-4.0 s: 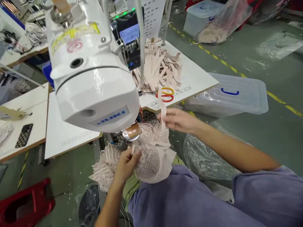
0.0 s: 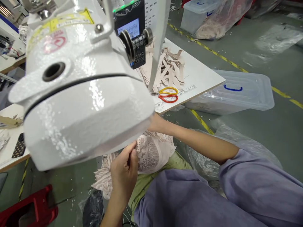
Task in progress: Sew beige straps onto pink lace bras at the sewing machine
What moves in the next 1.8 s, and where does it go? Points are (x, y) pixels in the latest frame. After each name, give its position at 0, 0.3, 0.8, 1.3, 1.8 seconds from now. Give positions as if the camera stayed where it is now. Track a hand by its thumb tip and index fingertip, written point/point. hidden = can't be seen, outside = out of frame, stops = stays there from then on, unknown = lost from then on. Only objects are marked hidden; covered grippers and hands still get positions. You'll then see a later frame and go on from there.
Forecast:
pink lace bra: (151, 153) (152, 147) (155, 146) (155, 145) (149, 146)
left hand: (133, 152)/(134, 143) (139, 153)/(131, 143) (146, 150)/(140, 137) (146, 148)/(139, 136) (133, 149)/(120, 139)
right hand: (131, 122)/(132, 122) (132, 122)/(132, 121) (133, 120)/(132, 121) (135, 119)/(133, 119) (143, 125)/(143, 123)

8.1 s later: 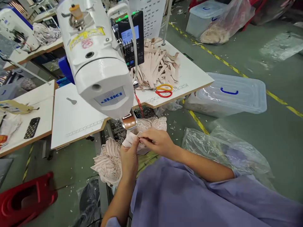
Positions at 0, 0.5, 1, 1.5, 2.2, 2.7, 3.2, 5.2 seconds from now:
pink lace bra: (135, 141) (138, 138) (137, 138) (137, 135) (137, 133) (135, 133) (126, 134) (129, 127)
left hand: (139, 137)/(138, 134) (145, 139)/(144, 134) (144, 139)/(144, 138) (144, 137)/(145, 133) (144, 134)/(143, 136) (140, 132)/(141, 133) (119, 146)/(115, 127) (133, 132)/(131, 119)
right hand: (142, 139)/(139, 139) (148, 139)/(148, 140) (148, 140)/(147, 142) (151, 136)/(149, 133) (146, 135)/(146, 137) (145, 133)/(143, 135) (135, 126)/(133, 127) (128, 107)/(126, 101)

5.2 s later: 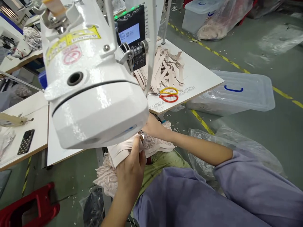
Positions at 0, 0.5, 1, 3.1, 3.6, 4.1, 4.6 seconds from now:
pink lace bra: (135, 146) (139, 144) (139, 143) (167, 163) (149, 154) (151, 150) (142, 157)
red and yellow scissors: (165, 95) (165, 95) (165, 95) (165, 95) (165, 95) (165, 95) (176, 113)

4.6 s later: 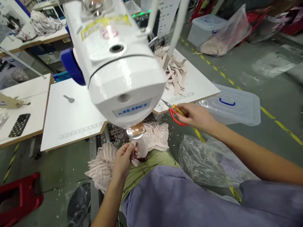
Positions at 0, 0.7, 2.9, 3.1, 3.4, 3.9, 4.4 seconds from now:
pink lace bra: (140, 148) (140, 150) (141, 143) (142, 138) (142, 134) (140, 134) (142, 133)
red and yellow scissors: (175, 113) (163, 153) (169, 89) stops
left hand: (134, 143)/(137, 149) (133, 147)/(135, 152) (161, 176)/(131, 148) (148, 149)/(138, 131) (142, 145)/(136, 128) (140, 143)/(133, 127) (140, 142)/(133, 126)
right hand: (177, 115)/(173, 112) (165, 157)/(159, 148) (148, 133)/(147, 136) (143, 123)/(143, 121) (138, 114)/(137, 114) (137, 112)/(136, 113) unknown

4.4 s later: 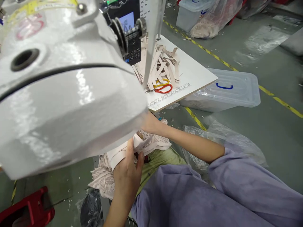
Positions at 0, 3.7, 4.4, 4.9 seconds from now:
pink lace bra: (138, 143) (106, 185) stops
pink lace bra: hidden (176, 198) (159, 156) (153, 144)
beige strap: hidden hidden (158, 76) (152, 114)
left hand: (138, 153)/(127, 136) (150, 164)/(151, 163) (155, 150)/(153, 146) (135, 148)/(133, 136)

